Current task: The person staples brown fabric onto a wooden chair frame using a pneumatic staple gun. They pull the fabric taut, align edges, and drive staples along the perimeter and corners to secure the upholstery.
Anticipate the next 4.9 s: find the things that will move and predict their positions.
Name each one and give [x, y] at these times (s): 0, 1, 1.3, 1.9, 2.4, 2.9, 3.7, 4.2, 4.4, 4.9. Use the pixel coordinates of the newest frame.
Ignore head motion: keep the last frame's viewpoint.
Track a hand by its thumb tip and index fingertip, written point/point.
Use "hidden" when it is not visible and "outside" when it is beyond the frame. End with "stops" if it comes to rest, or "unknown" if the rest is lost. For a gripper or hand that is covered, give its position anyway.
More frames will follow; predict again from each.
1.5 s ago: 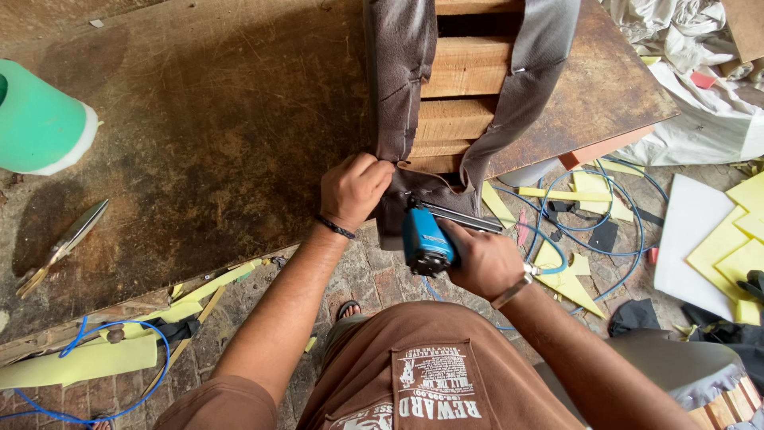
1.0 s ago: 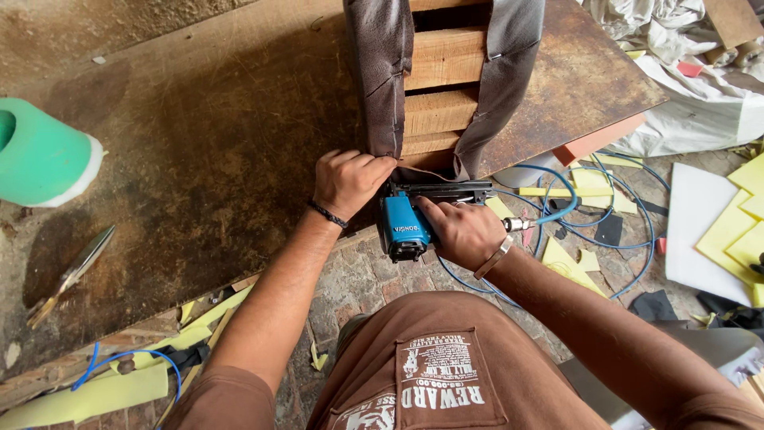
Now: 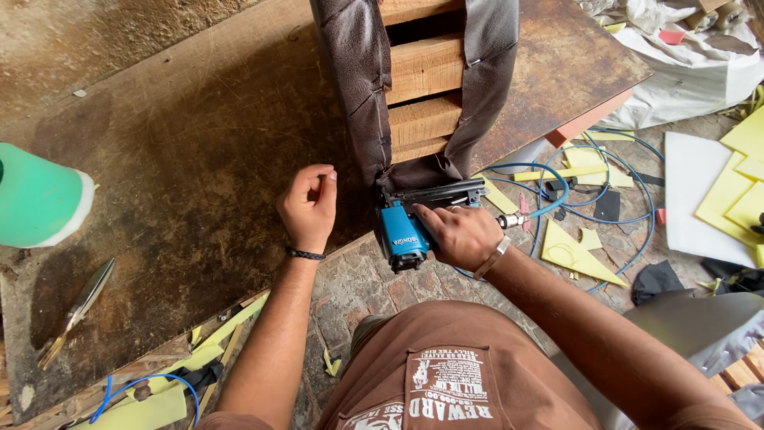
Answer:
blue pneumatic staple gun: [411, 227] [479, 221] [468, 208] [466, 209] [449, 212] [449, 222] [516, 257] [520, 245] [512, 240] [462, 219]
wooden chair frame with brown upholstery: [420, 90] [394, 85] [378, 85] [396, 81] [405, 83] [427, 88] [424, 94] [411, 104] [421, 101] [426, 101]
left hand: [332, 173]/[329, 169] [449, 155]/[448, 159] [447, 152]/[444, 155] [446, 154]/[444, 157] [380, 192]/[384, 196] [381, 194]/[377, 183] [431, 179]/[439, 183] [424, 182]/[428, 195] [435, 207]/[437, 218] [394, 262]/[403, 267]
right hand: [439, 240]/[421, 202] [503, 239]/[488, 201] [488, 226]/[477, 188] [485, 227]/[472, 189] [469, 226]/[456, 190] [460, 254]/[460, 224] [495, 276]/[498, 282] [514, 272]/[524, 267] [525, 266]/[517, 236] [486, 240]/[469, 203]

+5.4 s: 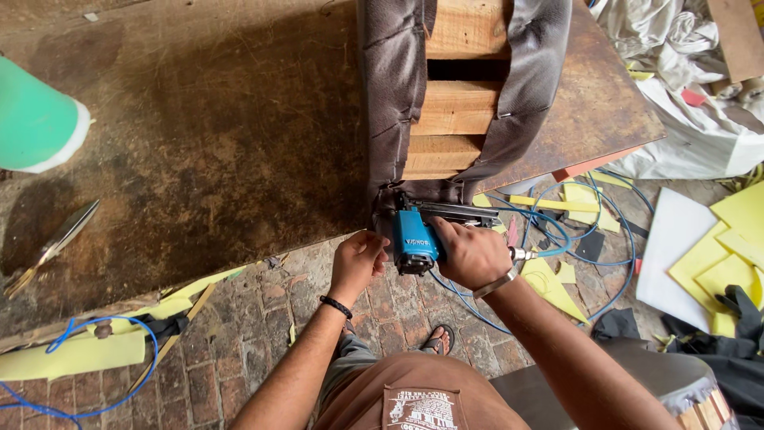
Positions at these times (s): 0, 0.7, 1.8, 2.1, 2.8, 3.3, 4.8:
blue pneumatic staple gun: [421, 235] [436, 259] [408, 240] [448, 252] [508, 292] [509, 289] [526, 171]
wooden chair frame with brown upholstery: [454, 107] [454, 107] [454, 107] [454, 107] [458, 121] [438, 110] [559, 52]
left hand: [379, 239]/[386, 245] [404, 273]/[403, 273] [382, 247]/[382, 256] [377, 244]/[381, 249] [384, 197]/[368, 192] [362, 204]/[357, 199] [385, 190]/[377, 169]
right hand: [446, 255]/[436, 217] [457, 285]/[448, 242] [435, 261]/[426, 223] [449, 282]/[456, 249] [491, 316]/[504, 313] [498, 314]/[511, 315] [524, 193]/[514, 162]

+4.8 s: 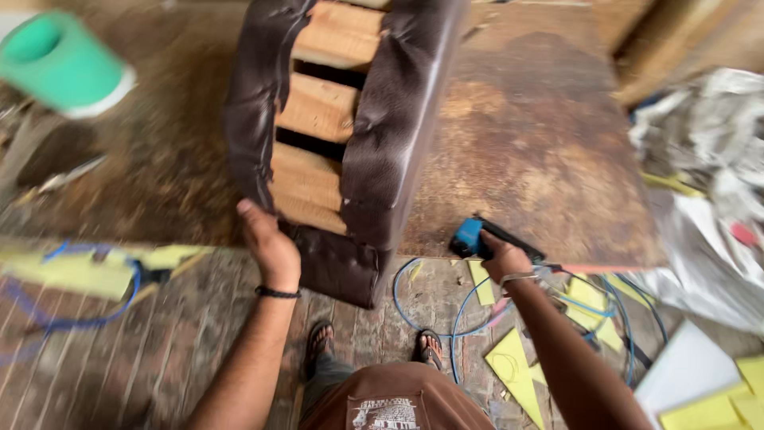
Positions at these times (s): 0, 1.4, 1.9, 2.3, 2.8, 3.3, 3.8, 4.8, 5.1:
blue pneumatic staple gun: [483, 240] [506, 171] [506, 171] [506, 171] [506, 171] [506, 171] [506, 171] [506, 171] [549, 210]
wooden chair frame with brown upholstery: [334, 131] [331, 149] [353, 127] [346, 162] [344, 256] [260, 422] outside outside outside
left hand: [249, 211]/[270, 190] [211, 361]/[228, 329] [257, 396]/[251, 366] outside/[318, 391] outside/[411, 403] outside outside [526, 405]/[528, 394] [527, 338]/[559, 329]
right hand: [481, 262]/[481, 227] [354, 36]/[361, 2] [343, 34]/[370, 10] [313, 49]/[321, 14] [256, 175]/[237, 165] outside outside outside outside

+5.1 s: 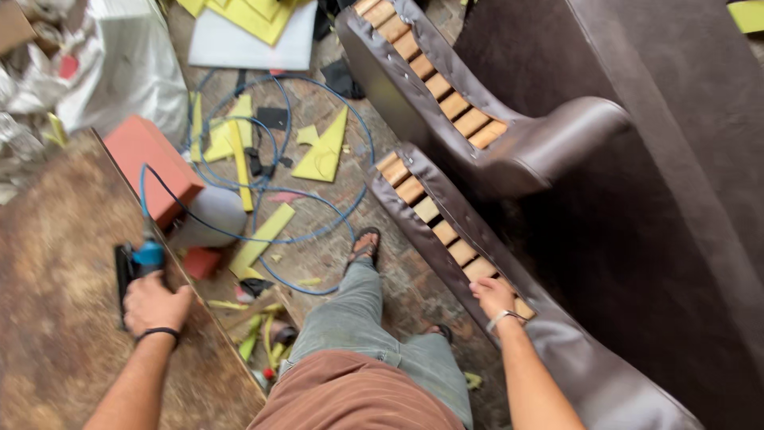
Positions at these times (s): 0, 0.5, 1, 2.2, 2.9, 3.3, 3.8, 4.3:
blue pneumatic staple gun: [141, 270] [124, 242] [198, 293] [448, 333] [420, 335] [426, 345] stops
wooden chair frame with brown upholstery: [507, 299] [498, 294] [478, 349] stops
left hand: [190, 289]/[163, 269] [166, 265]/[121, 262] [202, 312]/[194, 312] [407, 368]/[408, 362] [447, 399]/[443, 397] [453, 397]/[449, 394] [463, 393]/[459, 395] [464, 410]/[465, 403]
right hand: [470, 282]/[471, 278] [477, 313]/[477, 307] [477, 332]/[479, 321] [488, 343]/[474, 324] [462, 342]/[445, 325] [452, 386]/[456, 378] [457, 383]/[460, 374] [459, 377]/[463, 370]

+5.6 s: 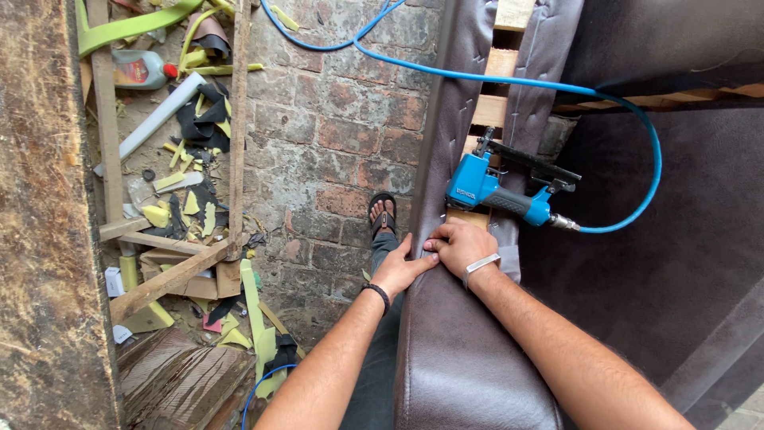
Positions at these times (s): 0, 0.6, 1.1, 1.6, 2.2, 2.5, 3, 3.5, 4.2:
blue pneumatic staple gun: [501, 185] [479, 187] [460, 253] [458, 251] [464, 222] [475, 184] [505, 193] stops
left hand: [435, 258]/[410, 234] [428, 246]/[403, 234] [429, 243]/[411, 228] [425, 245]/[410, 227] [388, 247]/[396, 244] [439, 251]/[442, 248] [513, 264]/[530, 247] [520, 262]/[516, 254] [519, 257]/[513, 254]
right hand: [426, 245]/[431, 244] [476, 222]/[487, 172] [469, 266]/[483, 264] [463, 265]/[476, 263] [472, 242]/[476, 214] [482, 214]/[469, 182] [526, 295]/[527, 284] [513, 279]/[513, 284] [533, 260]/[542, 262]

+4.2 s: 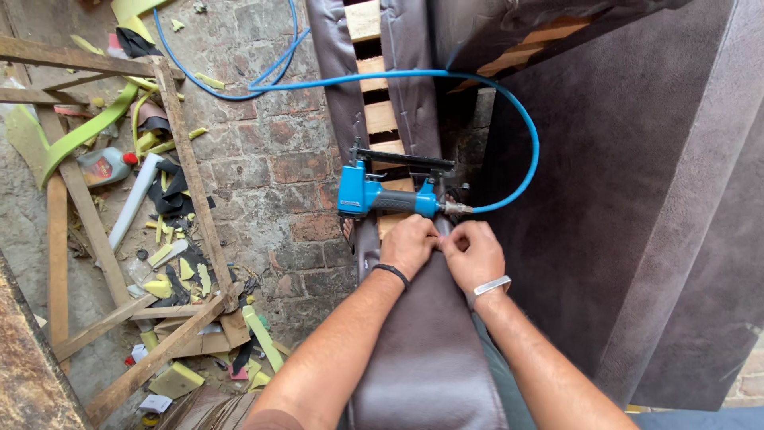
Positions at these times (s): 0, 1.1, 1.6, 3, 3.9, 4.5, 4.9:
blue pneumatic staple gun: [387, 189] [491, 254] [479, 253] [425, 246] [393, 255] stops
left hand: [436, 237]/[432, 236] [447, 243]/[434, 238] [445, 239]/[433, 236] [397, 249]/[367, 245] [380, 238]/[373, 239] [355, 256]/[357, 259] [354, 262]/[357, 265]
right hand: [439, 236]/[448, 236] [485, 272]/[496, 284] [475, 273]/[484, 286] [430, 264]/[446, 269] [407, 267]/[424, 269] stops

